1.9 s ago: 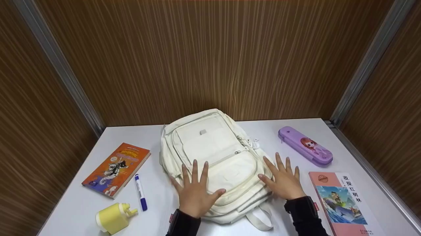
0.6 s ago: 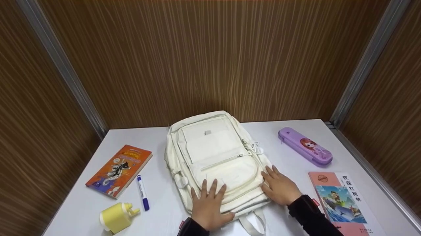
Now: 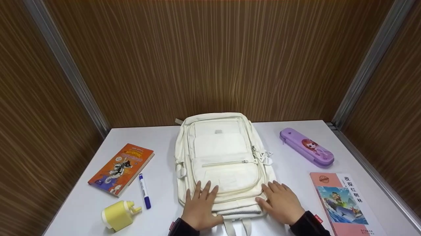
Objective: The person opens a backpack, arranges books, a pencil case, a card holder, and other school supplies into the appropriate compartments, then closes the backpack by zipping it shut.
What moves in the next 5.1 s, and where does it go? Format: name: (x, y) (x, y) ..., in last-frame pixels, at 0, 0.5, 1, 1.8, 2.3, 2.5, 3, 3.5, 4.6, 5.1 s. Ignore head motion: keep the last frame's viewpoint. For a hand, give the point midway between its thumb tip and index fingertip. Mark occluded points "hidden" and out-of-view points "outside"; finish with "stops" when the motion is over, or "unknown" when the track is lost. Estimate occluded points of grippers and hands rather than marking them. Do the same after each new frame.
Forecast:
cream white backpack: (223, 164) (225, 164) (224, 164) (228, 166) (230, 166) (231, 166) (231, 166) (231, 166) (232, 164) (233, 162)
left hand: (225, 200) (251, 201) (252, 203) (245, 204) (235, 205) (228, 203) (224, 200) (254, 208) (232, 202) (221, 197)
right hand: (263, 190) (260, 158) (260, 158) (268, 168) (269, 176) (269, 181) (268, 181) (267, 154) (271, 164) (273, 169)

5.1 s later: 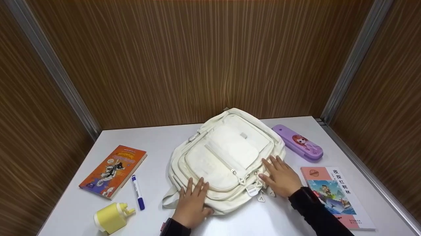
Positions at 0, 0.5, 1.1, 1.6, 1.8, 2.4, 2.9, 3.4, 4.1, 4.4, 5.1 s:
right hand: (265, 165) (272, 179) (273, 192) (275, 193) (274, 195) (271, 199) (259, 208) (250, 221) (263, 206) (262, 203) (264, 212)

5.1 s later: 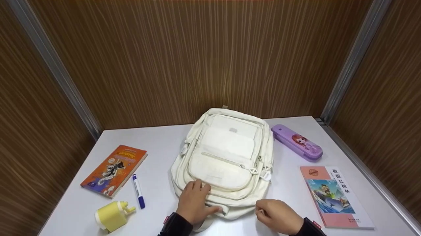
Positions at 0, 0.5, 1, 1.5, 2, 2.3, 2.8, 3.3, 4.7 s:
cream white backpack: (224, 161) (224, 161) (226, 162) (228, 162) (228, 162) (228, 163) (229, 163) (231, 165) (233, 166)
left hand: (218, 198) (224, 198) (234, 202) (213, 187) (215, 191) (217, 190) (223, 190) (230, 191) (209, 197)
right hand: (263, 211) (255, 213) (254, 210) (262, 209) (259, 210) (257, 211) (258, 210) (252, 210) (256, 207)

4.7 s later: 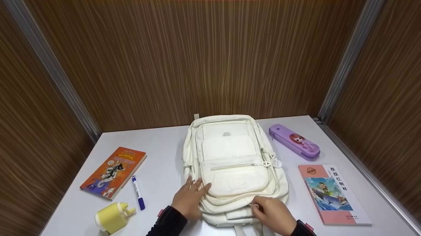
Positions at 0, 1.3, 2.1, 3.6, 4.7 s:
left hand: (209, 197) (219, 203) (229, 199) (211, 187) (225, 192)
right hand: (256, 206) (244, 211) (235, 219) (257, 209) (238, 222)

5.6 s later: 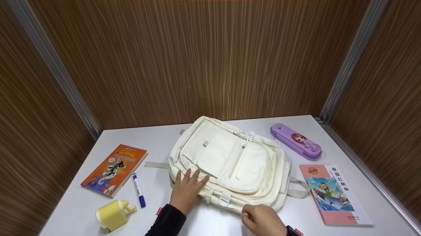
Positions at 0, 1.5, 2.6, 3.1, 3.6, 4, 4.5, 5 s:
left hand: (211, 186) (214, 193) (226, 192) (216, 187) (210, 184) (245, 196) (247, 203) (241, 198)
right hand: (246, 215) (230, 212) (257, 175) (254, 182) (251, 185) (262, 163) (262, 164) (263, 170)

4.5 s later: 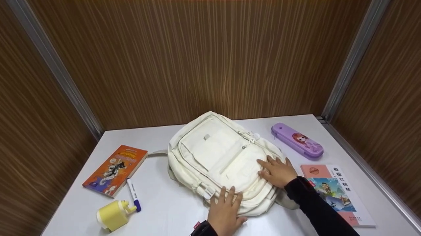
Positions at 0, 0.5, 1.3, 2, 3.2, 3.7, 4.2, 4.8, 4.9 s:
left hand: (247, 203) (241, 199) (227, 192) (211, 189) (177, 168) (143, 163) (133, 157) (113, 161) (112, 160)
right hand: (262, 164) (263, 170) (253, 185) (243, 197) (241, 196) stops

